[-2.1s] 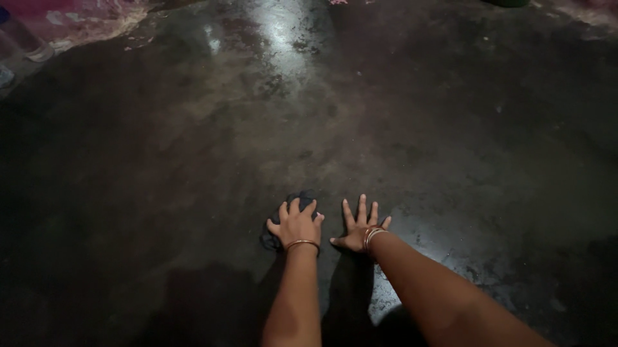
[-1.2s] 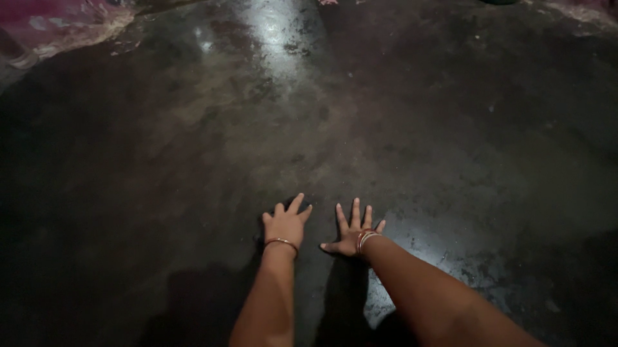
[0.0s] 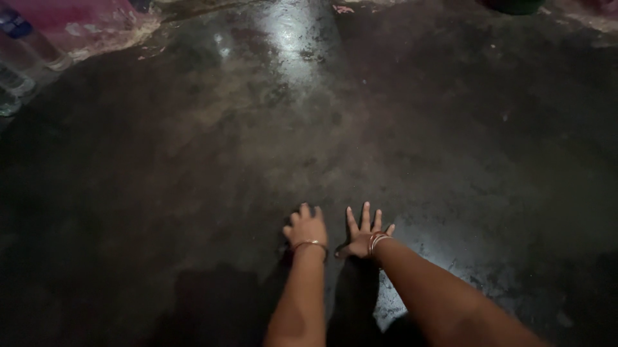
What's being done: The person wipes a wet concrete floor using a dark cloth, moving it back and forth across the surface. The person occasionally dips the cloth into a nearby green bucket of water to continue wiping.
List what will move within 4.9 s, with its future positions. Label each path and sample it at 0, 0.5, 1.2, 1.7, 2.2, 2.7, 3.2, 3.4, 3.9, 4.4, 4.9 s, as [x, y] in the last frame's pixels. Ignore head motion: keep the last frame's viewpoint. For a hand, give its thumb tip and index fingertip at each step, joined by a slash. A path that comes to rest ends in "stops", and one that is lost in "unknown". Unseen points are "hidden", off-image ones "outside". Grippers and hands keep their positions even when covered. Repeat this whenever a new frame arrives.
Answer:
dark cloth: [303, 229] [289, 233] [313, 218] [222, 275] [190, 259] [333, 193] [314, 210] [223, 238] [227, 282] [351, 239] [420, 182]
left hand: [315, 226]/[313, 207] [272, 208]/[270, 204] [340, 211]/[330, 184] [228, 250]/[208, 236] [221, 234]/[187, 251] [364, 207]/[362, 178] [328, 228]/[327, 203] [248, 245]/[229, 227] [260, 258]/[230, 256] [388, 277]/[400, 256] [401, 215]/[408, 196]
right hand: [337, 254]/[350, 207] [340, 260]/[353, 203] [342, 266]/[354, 204] [342, 266]/[353, 202] [339, 268]/[350, 202] [385, 195]/[387, 154] [368, 206]/[372, 175] [353, 216]/[352, 186] [352, 220]/[349, 194] [372, 187]/[376, 168] [387, 142]/[390, 127]

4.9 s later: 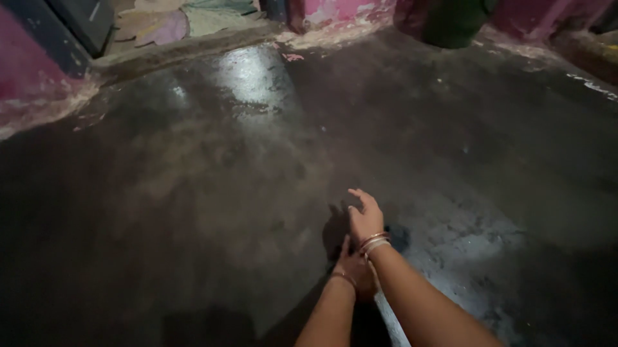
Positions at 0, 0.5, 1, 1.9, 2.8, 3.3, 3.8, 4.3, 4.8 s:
dark cloth: [394, 241] [239, 197] [194, 294] [354, 290] [382, 244] outside outside [314, 305] [333, 283]
left hand: [381, 283]/[384, 257] [272, 212]/[253, 198] [247, 283]/[218, 274] [369, 325]/[349, 291] [428, 255]/[395, 238] outside outside/[504, 337] [321, 313]/[262, 319] [378, 268]/[322, 270]
right hand: [352, 206]/[352, 189] [344, 224]/[340, 208] [348, 251]/[345, 235] [451, 312]/[454, 282] outside outside outside outside outside

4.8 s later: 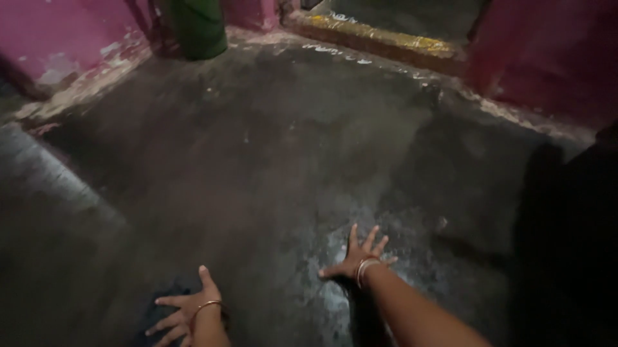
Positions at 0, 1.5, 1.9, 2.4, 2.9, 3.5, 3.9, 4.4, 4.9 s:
dark cloth: [166, 308] [182, 292] [257, 270] [261, 270] [335, 194] [444, 232] [274, 268] [282, 268] [370, 230]
left hand: [202, 268]/[154, 305] [207, 294]/[172, 302] [302, 263]/[285, 259] [249, 285]/[217, 293] [278, 265]/[222, 280] [276, 278]/[226, 272] [228, 284]/[215, 275] [307, 281]/[295, 257] [384, 258]/[372, 232]
right hand: [322, 271]/[358, 224] [332, 287]/[345, 236] [319, 260]/[319, 237] [280, 291]/[268, 272] [345, 209]/[349, 192] [408, 233]/[423, 219] [258, 310]/[249, 280] [308, 291]/[297, 272] [380, 248]/[384, 230]

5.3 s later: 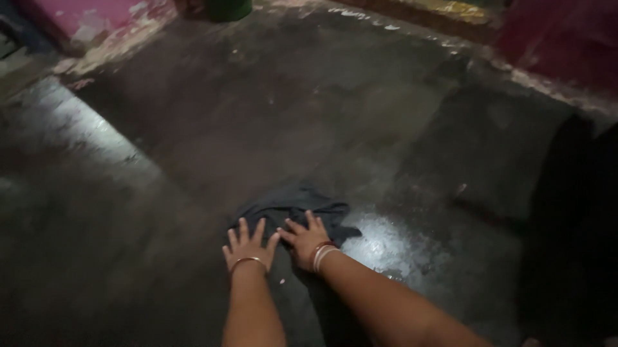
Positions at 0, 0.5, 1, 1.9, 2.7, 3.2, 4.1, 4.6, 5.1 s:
dark cloth: [292, 214] [290, 246] [402, 232] [299, 234] [398, 158] [371, 211] [298, 238] [302, 185] [354, 154]
left hand: [280, 234]/[263, 217] [320, 258]/[290, 259] [435, 288]/[428, 257] [300, 239]/[268, 242] [402, 185]/[388, 164] [359, 253]/[349, 225] [298, 238]/[262, 248] [309, 176]/[276, 182] [369, 170]/[360, 156]
right hand: [293, 248]/[283, 224] [324, 265]/[310, 249] [432, 232]/[446, 221] [308, 270]/[296, 242] [405, 190]/[406, 169] [358, 262]/[362, 231] [308, 269]/[292, 240] [314, 198]/[304, 180] [374, 173]/[372, 157]

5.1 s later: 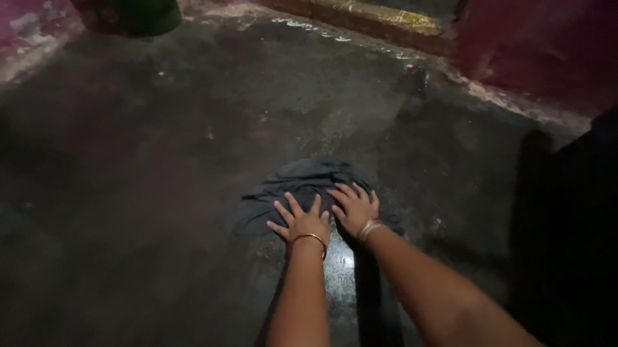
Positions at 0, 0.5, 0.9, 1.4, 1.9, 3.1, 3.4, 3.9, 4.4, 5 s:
dark cloth: [307, 193] [281, 254] outside outside outside [339, 271] [319, 312] outside [316, 338] [403, 250]
left hand: [326, 213]/[314, 196] [289, 308]/[281, 279] outside outside [288, 342]/[268, 329] [340, 313]/[340, 283] outside/[321, 336] outside outside/[327, 339] [310, 314]/[301, 298]
right hand: [332, 211]/[328, 193] [302, 297]/[297, 268] outside outside [314, 305]/[311, 297] [349, 306]/[347, 277] outside/[334, 324] outside [323, 322]/[319, 314] [424, 268]/[437, 253]

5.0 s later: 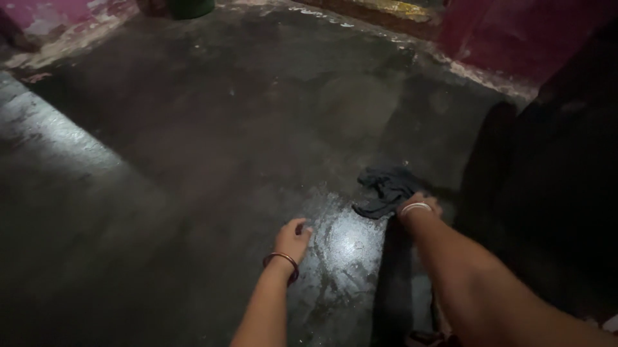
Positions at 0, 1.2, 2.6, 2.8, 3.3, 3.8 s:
dark cloth: [388, 191] [262, 217] [191, 237] [193, 260] [352, 182] [385, 228]
left hand: [310, 230]/[303, 221] [226, 248]/[218, 245] [152, 263]/[156, 265] [156, 254]/[159, 256] [173, 243]/[177, 243] [177, 250]/[181, 249]
right hand: [403, 203]/[416, 194] [243, 258]/[239, 232] [195, 312]/[180, 291] [221, 312]/[199, 301] [341, 200]/[354, 182] [327, 223]/[355, 214]

